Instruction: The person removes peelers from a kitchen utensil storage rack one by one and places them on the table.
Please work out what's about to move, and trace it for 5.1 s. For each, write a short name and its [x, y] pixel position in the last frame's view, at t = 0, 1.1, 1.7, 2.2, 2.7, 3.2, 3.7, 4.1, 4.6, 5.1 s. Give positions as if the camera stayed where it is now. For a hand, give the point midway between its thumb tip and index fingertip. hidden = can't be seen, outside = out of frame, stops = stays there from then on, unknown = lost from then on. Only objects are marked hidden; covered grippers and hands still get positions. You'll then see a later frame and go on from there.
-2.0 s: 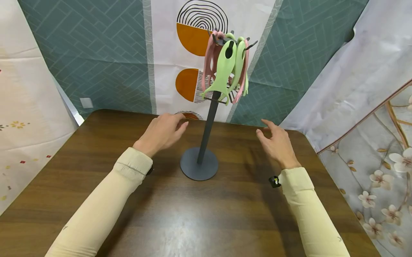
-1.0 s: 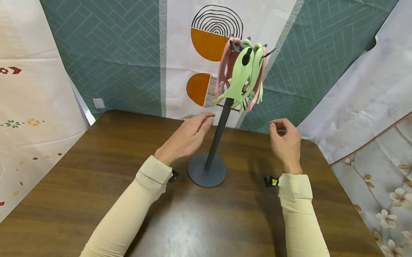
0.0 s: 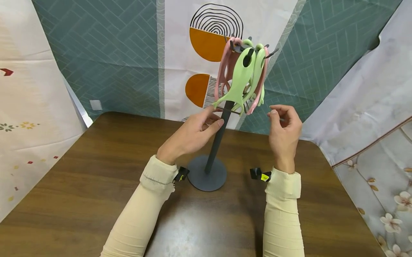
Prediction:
light green Y-shaped peeler: [239, 81] [239, 81] [252, 86] [257, 88] [259, 88] [260, 89] [259, 90] [260, 91] [265, 88] [269, 86]
dark gray utensil rack with peelers: [225, 119] [225, 119] [230, 122] stops
left hand: [224, 116] [229, 125] [230, 128] [228, 131] [225, 134] [226, 133] [230, 132] stops
right hand: [272, 108] [267, 100] [247, 103] [243, 103] [247, 101] [247, 103] [247, 104] [247, 107] [253, 106] [255, 105]

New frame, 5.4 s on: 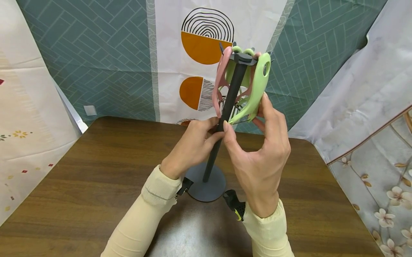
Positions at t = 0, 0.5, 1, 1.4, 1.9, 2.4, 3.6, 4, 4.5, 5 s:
light green Y-shaped peeler: [257, 90] [258, 91] [258, 94] [258, 97] [261, 100] [259, 102] [255, 106] [255, 108] [254, 109] [253, 110]
dark gray utensil rack with peelers: [223, 126] [215, 121] [207, 119] stops
left hand: [225, 131] [218, 127] [211, 124] [210, 123] [210, 127] [210, 126] stops

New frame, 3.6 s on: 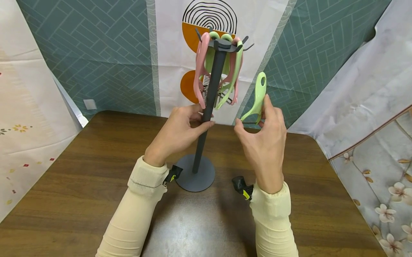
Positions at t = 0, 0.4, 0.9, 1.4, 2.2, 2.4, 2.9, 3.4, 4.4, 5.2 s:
light green Y-shaped peeler: [258, 101] [258, 103] [257, 104] [256, 106] [256, 107] [256, 108] [255, 109] [254, 111] [251, 116] [251, 117]
right hand: [250, 107] [249, 108] [248, 109] [249, 110] [249, 112] [250, 112] [250, 113] [248, 115] [243, 124] [243, 124]

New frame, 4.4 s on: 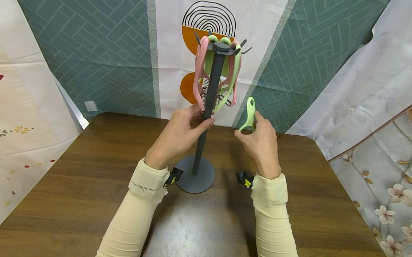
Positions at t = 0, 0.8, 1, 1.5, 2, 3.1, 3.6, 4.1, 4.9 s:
light green Y-shaped peeler: [250, 117] [250, 119] [249, 119] [248, 121] [246, 123] [244, 126] [244, 127] [243, 129] [241, 132]
right hand: [242, 126] [242, 125] [242, 125] [240, 130] [240, 129] [238, 132] [238, 136] [238, 138] [235, 141]

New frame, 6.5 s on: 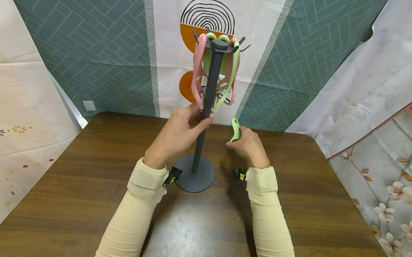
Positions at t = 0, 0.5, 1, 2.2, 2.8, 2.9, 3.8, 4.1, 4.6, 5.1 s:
light green Y-shaped peeler: [237, 133] [236, 134] [236, 136] [234, 141] [234, 143] [234, 143] [235, 146] stops
right hand: [231, 141] [230, 142] [231, 143] [231, 148] [231, 150] [231, 150] [231, 152] stops

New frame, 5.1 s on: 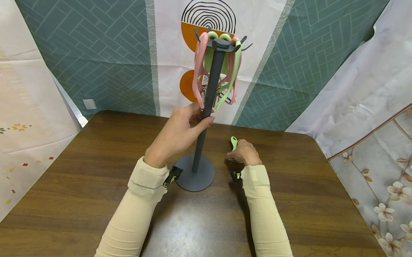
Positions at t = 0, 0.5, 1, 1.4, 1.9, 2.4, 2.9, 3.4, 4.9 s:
right hand: [231, 154] [232, 155] [231, 156] [231, 156] [231, 156] [231, 155] [231, 152] [232, 148] [235, 134]

